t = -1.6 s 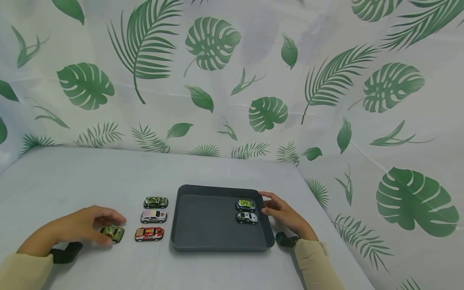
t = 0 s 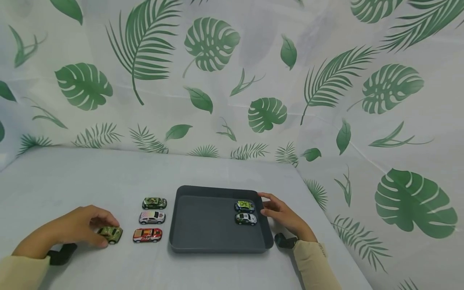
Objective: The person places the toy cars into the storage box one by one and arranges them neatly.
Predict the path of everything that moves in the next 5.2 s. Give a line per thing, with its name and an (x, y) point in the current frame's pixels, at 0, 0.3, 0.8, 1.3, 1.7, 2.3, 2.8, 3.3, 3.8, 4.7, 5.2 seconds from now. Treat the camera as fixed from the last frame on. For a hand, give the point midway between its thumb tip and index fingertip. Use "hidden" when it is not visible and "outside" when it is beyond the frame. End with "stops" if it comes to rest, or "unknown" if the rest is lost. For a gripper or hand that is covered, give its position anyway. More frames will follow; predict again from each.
olive green toy car: (109, 234) (111, 230) (119, 218) (132, 213) (143, 211) (158, 210) (172, 212) (186, 216) (203, 221) (221, 226) (231, 228)
left hand: (122, 234) (124, 230) (133, 217) (147, 214) (158, 212) (173, 211) (187, 213) (202, 217) (216, 222) (234, 226) (244, 228)

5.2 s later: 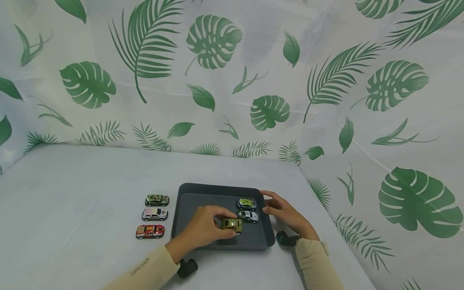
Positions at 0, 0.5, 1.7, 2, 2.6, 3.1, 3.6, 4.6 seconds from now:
olive green toy car: (232, 225) (241, 226) (249, 228) (248, 231) stops
left hand: (245, 225) (255, 227) (263, 229) (261, 231) (259, 231) (257, 221) (255, 222) (236, 219)

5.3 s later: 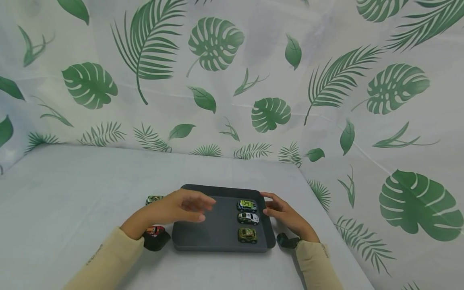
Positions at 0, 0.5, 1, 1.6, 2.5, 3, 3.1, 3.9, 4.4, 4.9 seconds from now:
left hand: (218, 210) (202, 200) (193, 194) (184, 187) (174, 185) (168, 189) (167, 190) (165, 199) (165, 200) (165, 193)

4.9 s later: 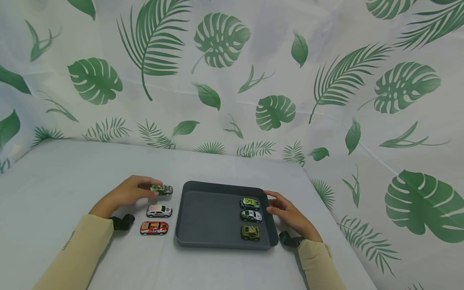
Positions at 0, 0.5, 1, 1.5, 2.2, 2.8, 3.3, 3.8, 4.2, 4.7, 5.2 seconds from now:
green camouflage toy car: (161, 190) (162, 183) (168, 183) (174, 182) (187, 180) (198, 180) (208, 180) (218, 184) (222, 187) (225, 193) (222, 198)
left hand: (169, 189) (171, 182) (176, 182) (183, 181) (194, 180) (205, 179) (214, 180) (225, 183) (229, 186) (231, 192) (229, 197)

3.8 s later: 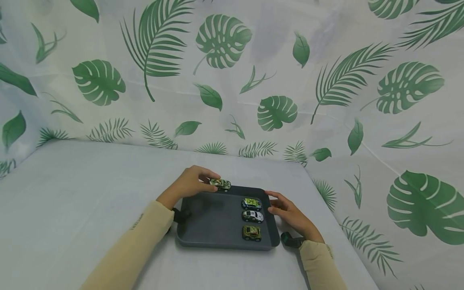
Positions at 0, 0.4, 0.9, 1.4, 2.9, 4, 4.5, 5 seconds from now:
green camouflage toy car: (220, 184) (224, 187) (226, 194) (224, 199) stops
left hand: (226, 183) (231, 186) (233, 192) (231, 198) (232, 190) (222, 194) (213, 194) (202, 195)

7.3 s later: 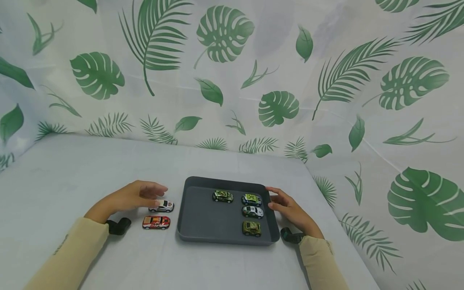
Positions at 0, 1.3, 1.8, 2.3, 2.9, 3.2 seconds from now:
white and pink toy car: (162, 206) (162, 205) (161, 203) (160, 199) (161, 193) (164, 192)

